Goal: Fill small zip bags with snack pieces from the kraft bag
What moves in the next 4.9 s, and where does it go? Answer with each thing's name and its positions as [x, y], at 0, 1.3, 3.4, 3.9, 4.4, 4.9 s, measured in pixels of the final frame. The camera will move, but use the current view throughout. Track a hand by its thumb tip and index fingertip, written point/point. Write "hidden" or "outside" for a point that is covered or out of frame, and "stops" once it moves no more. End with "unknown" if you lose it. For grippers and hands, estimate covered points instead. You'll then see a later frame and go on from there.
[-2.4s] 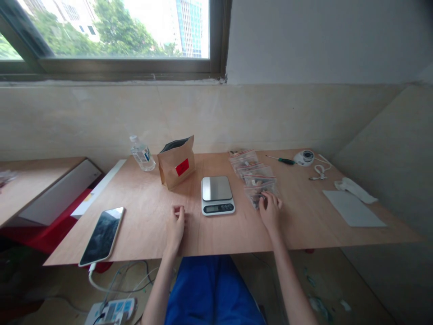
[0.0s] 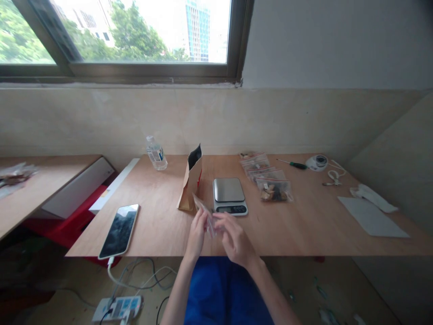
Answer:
small clear zip bag: [206, 215] [224, 205] [209, 201] [211, 208] stops
pinch of dried snack pieces: hidden hidden hidden [212, 198] [207, 168] hidden
left hand: [206, 212]/[209, 211] [205, 217]/[206, 232] unknown
right hand: [224, 232]/[214, 231] [240, 196]/[240, 200] [208, 207]/[208, 194] [210, 202]/[208, 199] [202, 162]/[202, 165] [201, 154]/[201, 153]

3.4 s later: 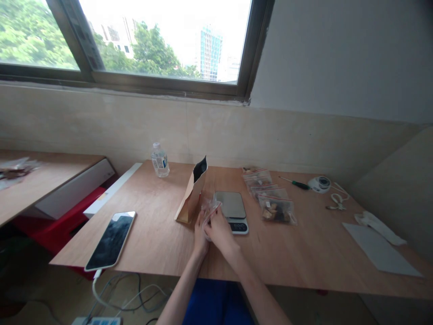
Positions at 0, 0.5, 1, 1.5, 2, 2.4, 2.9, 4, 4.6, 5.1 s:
small clear zip bag: [209, 214] [211, 223] [210, 223] [209, 224] [209, 224] [208, 224] [209, 224] [208, 223] [209, 216] [208, 218]
pinch of dried snack pieces: hidden [213, 212] [212, 181] hidden hidden hidden hidden hidden hidden hidden
right hand: [207, 221]/[208, 207] [211, 216]/[209, 212] [208, 174]/[207, 177] [206, 166]/[206, 164] [202, 171]/[198, 172] [200, 177]/[198, 176] [203, 177]/[201, 178] [207, 174]/[201, 172] [207, 230]/[202, 212] unknown

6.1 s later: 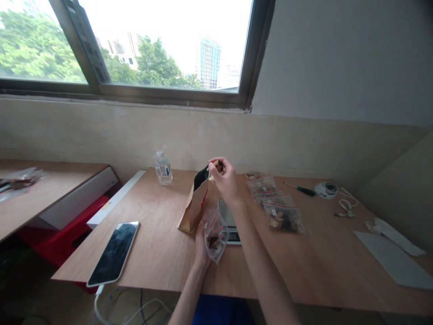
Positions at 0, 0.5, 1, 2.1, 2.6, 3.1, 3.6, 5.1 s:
small clear zip bag: [215, 237] [214, 236] [213, 238] [211, 226] [214, 228] [232, 221] [234, 220] [226, 220]
pinch of dried snack pieces: [218, 168] [205, 172] hidden hidden hidden hidden hidden hidden
left hand: [205, 220]/[208, 214] [204, 221]/[209, 215] [204, 221]/[208, 216] [203, 219]/[212, 217] [201, 220]/[207, 209] [214, 230]/[216, 214] [219, 227]/[221, 217] [211, 224]/[213, 216]
right hand: [211, 164]/[209, 163] [199, 174]/[201, 169] [200, 168]/[201, 169] [219, 241]/[209, 235] [216, 241]/[208, 226] [232, 213]/[228, 209] [223, 220]/[221, 216] [203, 170]/[203, 175]

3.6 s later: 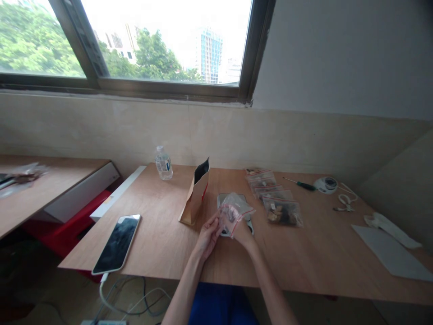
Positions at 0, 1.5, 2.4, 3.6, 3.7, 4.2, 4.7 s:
kraft paper pouch with red label: [196, 195] [196, 195] [196, 195] [196, 195] [196, 195] [196, 195] [200, 184]
small clear zip bag: [233, 213] [226, 213] [225, 214] [203, 239] [192, 245] [185, 248] [184, 236]
left hand: [218, 220]/[220, 211] [211, 217]/[212, 210] [210, 217]/[211, 210] [197, 228]/[195, 231] [187, 232]/[185, 234] [200, 240]/[197, 226] [199, 227]/[197, 215]
right hand: [223, 213]/[221, 210] [203, 164]/[203, 169] [232, 183]/[231, 181] [237, 215]/[232, 216] [252, 214]/[246, 213] [282, 203]/[280, 199] [288, 207]/[287, 204]

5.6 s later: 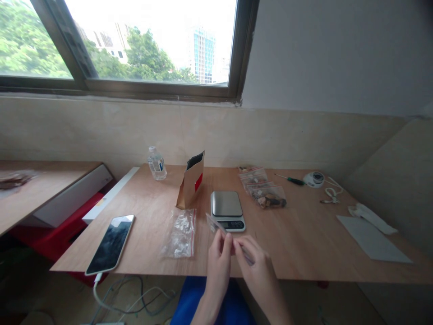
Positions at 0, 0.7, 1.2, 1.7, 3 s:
small clear zip bag: [227, 236] [227, 243] [224, 242] [242, 237] [197, 210]
left hand: [231, 234]/[232, 243] [228, 240]/[227, 255] [229, 244]/[229, 257] [216, 243]/[222, 254] [190, 212]/[192, 208]
right hand: [236, 243]/[226, 242] [231, 245]/[231, 247] [233, 247]/[232, 254] [262, 228]/[263, 231] [201, 203]/[196, 199]

